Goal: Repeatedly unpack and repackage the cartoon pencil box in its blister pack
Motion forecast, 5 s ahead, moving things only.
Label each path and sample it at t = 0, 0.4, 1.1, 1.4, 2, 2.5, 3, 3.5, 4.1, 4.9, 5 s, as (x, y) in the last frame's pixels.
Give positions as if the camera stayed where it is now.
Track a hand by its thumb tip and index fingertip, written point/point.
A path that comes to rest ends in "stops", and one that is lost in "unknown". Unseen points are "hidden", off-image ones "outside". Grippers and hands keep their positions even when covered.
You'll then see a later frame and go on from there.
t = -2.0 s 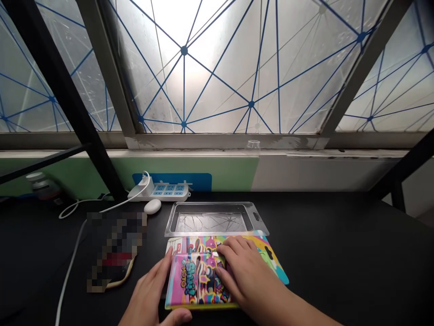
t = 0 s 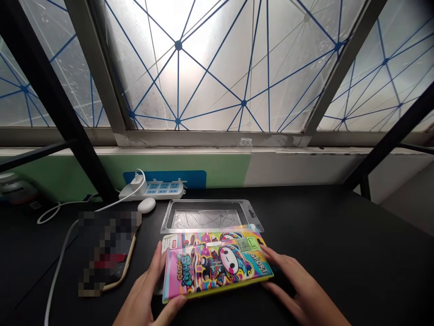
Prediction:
cartoon pencil box with green interior: (217, 268) (213, 220) (210, 216) (215, 215) (202, 215) (201, 214) (201, 225) (199, 229) stops
printed cardboard backing card: (209, 238) (209, 238) (209, 238) (211, 263) (210, 261) (220, 288) (267, 233) (272, 232) (278, 231) (275, 233) (279, 232)
clear plastic blister tray: (210, 216) (210, 216) (210, 216) (219, 217) (204, 217) (204, 215) (202, 225) (200, 231) stops
left hand: (184, 291)/(160, 238) (185, 229)/(170, 202) (194, 223)/(196, 207) (220, 213)/(220, 203) (200, 222)/(195, 206) (201, 222)/(195, 205) (200, 226)/(197, 212) (198, 246)/(194, 217) (196, 245)/(197, 217) (200, 247)/(197, 217) (200, 247)/(197, 217)
right hand: (270, 280)/(262, 248) (262, 239)/(255, 219) (241, 233)/(235, 224) (220, 290)/(209, 259) (209, 279)/(207, 249) (219, 254)/(228, 251) (254, 212)/(266, 222) (250, 213)/(252, 218) (257, 211)/(259, 214) (256, 212)/(259, 215) (259, 212)/(262, 213)

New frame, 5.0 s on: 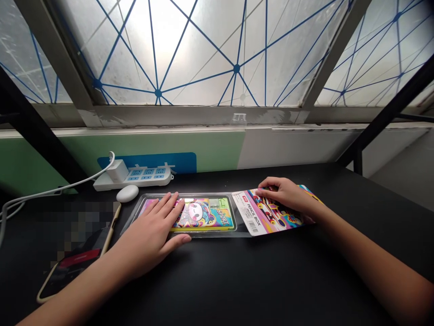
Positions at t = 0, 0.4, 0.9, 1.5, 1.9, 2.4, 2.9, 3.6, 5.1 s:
cartoon pencil box with green interior: (189, 214) (189, 214) (200, 222) (190, 223) hidden hidden hidden (198, 209) (201, 212)
printed cardboard backing card: (278, 210) (276, 210) (264, 219) (258, 220) (213, 222) (212, 225) (203, 210) (200, 231) (204, 203)
clear plastic blister tray: (191, 216) (191, 215) (199, 223) (188, 226) hidden hidden hidden (199, 212) (201, 216)
left hand: (188, 234)/(184, 201) (189, 234)/(184, 202) (192, 226)/(197, 201) (164, 206)/(173, 190) (155, 197)/(162, 188) (160, 203)/(153, 192) (150, 190)/(157, 191) (180, 214)/(183, 208) (183, 220)/(190, 197)
right hand: (254, 191)/(258, 193) (256, 190)/(259, 193) (239, 196)/(243, 202) (241, 217)/(234, 193) (185, 218)/(188, 195) (227, 201)/(230, 202) (231, 196)/(237, 190) (226, 223)/(224, 223) (223, 216)/(221, 194)

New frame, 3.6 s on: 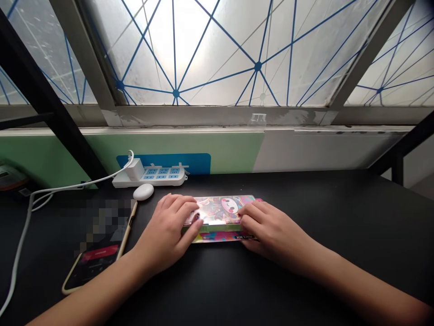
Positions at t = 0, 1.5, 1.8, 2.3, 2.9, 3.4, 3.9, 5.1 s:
cartoon pencil box with green interior: (216, 214) (222, 219) (220, 223) hidden hidden (205, 223) (212, 219) (203, 201)
printed cardboard backing card: (218, 237) (224, 209) (220, 212) (219, 221) (233, 221) (267, 222) (284, 216) (274, 245)
clear plastic blister tray: (217, 217) (219, 226) (218, 230) hidden hidden (205, 231) (212, 223) (206, 207)
left hand: (198, 219)/(200, 212) (202, 225)/(210, 201) (201, 230)/(206, 217) (215, 250)/(208, 211) (214, 247)/(204, 205) (214, 246)/(205, 207) (211, 242)/(199, 206) (185, 209)/(186, 194)
right hand: (246, 231)/(243, 231) (244, 224)/(243, 200) (245, 229)/(238, 217) (232, 255)/(220, 217) (255, 254)/(243, 218) (259, 248)/(245, 230) (264, 246)/(247, 218) (253, 265)/(224, 240)

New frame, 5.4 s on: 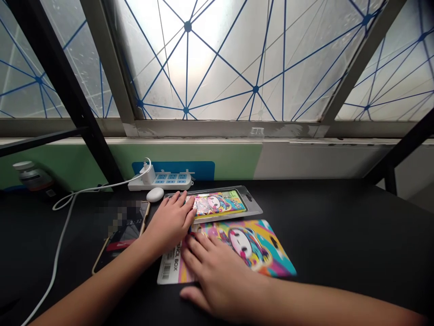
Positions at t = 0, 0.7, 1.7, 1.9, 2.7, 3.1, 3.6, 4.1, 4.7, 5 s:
cartoon pencil box with green interior: (210, 205) (210, 205) (209, 205) (208, 205) (208, 205) (218, 225) (221, 254) (226, 248) (228, 245) (231, 241)
printed cardboard backing card: (227, 252) (219, 246) (215, 221) stops
left hand: (193, 210)/(195, 197) (198, 210)/(196, 197) (198, 211)/(197, 195) (199, 211)/(197, 194) (192, 207)/(192, 186) (185, 234)/(199, 224) (185, 274)/(199, 246) (183, 269)/(191, 225) (186, 255)/(168, 204) (180, 248)/(173, 208)
right hand: (183, 290)/(183, 252) (193, 278)/(181, 256) (226, 209)/(226, 195) (226, 211)/(228, 196) (230, 207)/(232, 196) (263, 231)/(253, 217) (262, 265)/(251, 239) (265, 244)/(253, 227) (277, 235)/(257, 223) (268, 245)/(260, 224)

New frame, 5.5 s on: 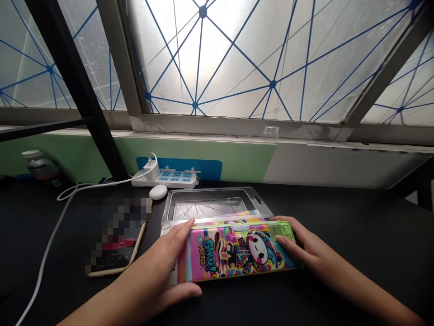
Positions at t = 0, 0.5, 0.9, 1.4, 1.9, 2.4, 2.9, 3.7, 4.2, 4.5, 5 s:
cartoon pencil box with green interior: (239, 252) (233, 257) (228, 254) (231, 251) (231, 250) (235, 256) (234, 258) (242, 263) (236, 246) (232, 248) (215, 196)
left hand: (190, 283)/(191, 221) (192, 285)/(193, 219) (193, 288)/(188, 211) (194, 280)/(190, 213) (199, 278)/(203, 228) (194, 277)/(196, 225) (192, 267)/(192, 219) (182, 248)/(189, 215) (188, 276)/(185, 210) (188, 278)/(187, 212) (207, 210)/(188, 167)
right hand: (277, 236)/(269, 221) (248, 241)/(245, 234) (237, 222)/(238, 231) (240, 219)/(239, 228) (251, 221)/(246, 225) outside/(248, 257) outside/(247, 225) (309, 294)/(258, 226) (288, 276)/(257, 211) (281, 285)/(248, 219) (239, 214)/(228, 186)

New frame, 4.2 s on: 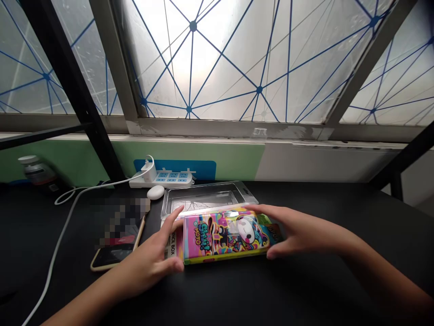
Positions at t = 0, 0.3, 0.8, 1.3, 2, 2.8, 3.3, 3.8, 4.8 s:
cartoon pencil box with green interior: (227, 235) (225, 238) (208, 192) (210, 201) (204, 202) (202, 198) (202, 196) (203, 198) (212, 218)
printed cardboard backing card: (175, 243) (175, 243) (175, 243) (175, 243) (175, 243) (218, 247) (222, 248) (238, 269) (288, 228)
clear plastic blister tray: (207, 197) (207, 197) (207, 197) (208, 204) (204, 204) (205, 199) (205, 198) (206, 199) (212, 220)
left hand: (185, 260)/(181, 207) (185, 265)/(183, 207) (200, 203)/(182, 167) (217, 209)/(207, 191) (212, 216)/(203, 194) (200, 205)/(198, 191) (199, 204)/(197, 190) (199, 206)/(198, 192) (212, 218)/(209, 211)
right hand: (272, 257)/(246, 205) (267, 267)/(239, 212) (230, 208)/(220, 183) (225, 216)/(217, 190) (219, 218)/(221, 188) (219, 272)/(217, 257) (220, 239)/(226, 232) (225, 232)/(236, 232) (263, 214)/(266, 217)

